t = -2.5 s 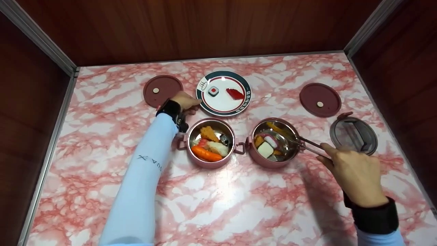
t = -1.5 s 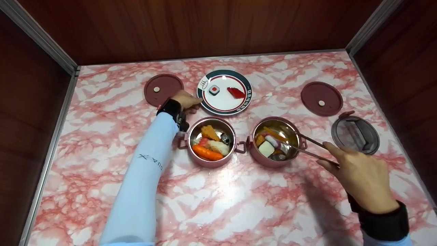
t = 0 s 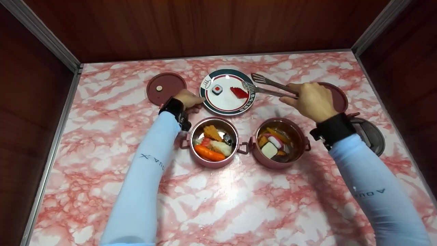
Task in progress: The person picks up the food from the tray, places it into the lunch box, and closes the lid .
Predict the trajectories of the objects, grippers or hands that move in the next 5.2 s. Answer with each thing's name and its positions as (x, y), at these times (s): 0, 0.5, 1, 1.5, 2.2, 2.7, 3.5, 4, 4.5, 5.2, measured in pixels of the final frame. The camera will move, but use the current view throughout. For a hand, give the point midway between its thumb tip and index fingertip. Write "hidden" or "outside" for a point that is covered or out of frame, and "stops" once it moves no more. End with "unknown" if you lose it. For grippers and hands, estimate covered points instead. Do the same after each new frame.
metal tongs: (272, 88) (261, 94) (260, 95) (265, 92) (302, 120) (318, 144) (315, 152) (314, 146) (311, 125) (267, 90)
red food slice: (239, 92) (239, 92) (238, 91) (236, 83) (263, 97) (279, 121) (281, 130) stops
right hand: (287, 96) (274, 100) (273, 100) (280, 99) (320, 129) (335, 154) (331, 158) (329, 155) (329, 135) (283, 95)

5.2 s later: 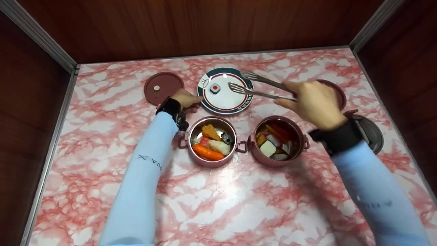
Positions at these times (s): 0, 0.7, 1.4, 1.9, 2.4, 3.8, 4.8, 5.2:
metal tongs: (265, 88) (230, 85) (230, 85) (250, 86) (314, 126) (321, 146) (328, 105) (321, 97)
sushi roll piece: (215, 88) (215, 88) (216, 87) (226, 85) (281, 122) (289, 146) stops
right hand: (281, 93) (245, 91) (245, 90) (264, 91) (328, 129) (337, 150) (347, 115) (341, 107)

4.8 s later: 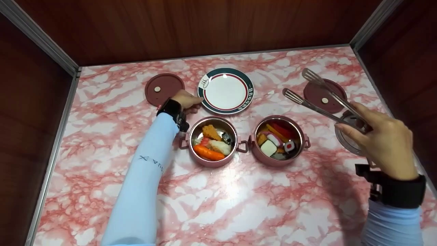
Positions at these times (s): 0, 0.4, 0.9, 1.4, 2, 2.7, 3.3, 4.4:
metal tongs: (328, 104) (320, 96) (308, 84) (289, 79) (256, 88) (237, 90) (243, 90) (243, 90)
left hand: (206, 101) (206, 101) (206, 101) (206, 101) (206, 100) (206, 100) (205, 100) (157, 98)
right hand: (346, 114) (340, 105) (324, 92) (304, 85) (270, 87) (253, 91) (262, 75) (293, 106)

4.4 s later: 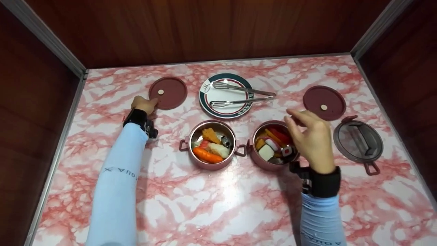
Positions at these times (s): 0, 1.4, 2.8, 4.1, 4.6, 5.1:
maroon round lid with white valve: (168, 93) (201, 126) (210, 138) (212, 138) stops
left hand: (159, 101) (182, 121) (192, 131) (193, 129) (196, 133) (195, 136)
right hand: (290, 112) (244, 122) (239, 132) (235, 131) stops

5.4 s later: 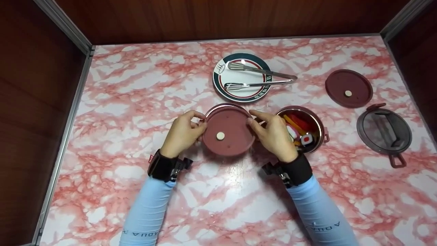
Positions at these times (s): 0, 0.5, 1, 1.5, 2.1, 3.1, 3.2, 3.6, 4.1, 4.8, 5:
maroon round lid with white valve: (228, 131) (228, 127) (229, 127) (229, 126) (228, 126) (227, 126) (228, 126) (226, 124) (220, 122) (207, 118) (208, 118)
maroon steel lunch box bowl: (228, 131) (228, 131) (228, 131) (228, 131) (228, 131) (228, 130) (228, 130) (227, 129) (222, 127) (209, 122) (210, 122)
left hand: (211, 119) (210, 119) (210, 120) (211, 118) (209, 117) (209, 118) (209, 119) (207, 118) (200, 116) (187, 110) (189, 107)
right hand: (252, 113) (253, 116) (259, 114) (254, 115) (254, 116) (253, 116) (252, 116) (252, 114) (308, 98) (374, 89) (375, 90)

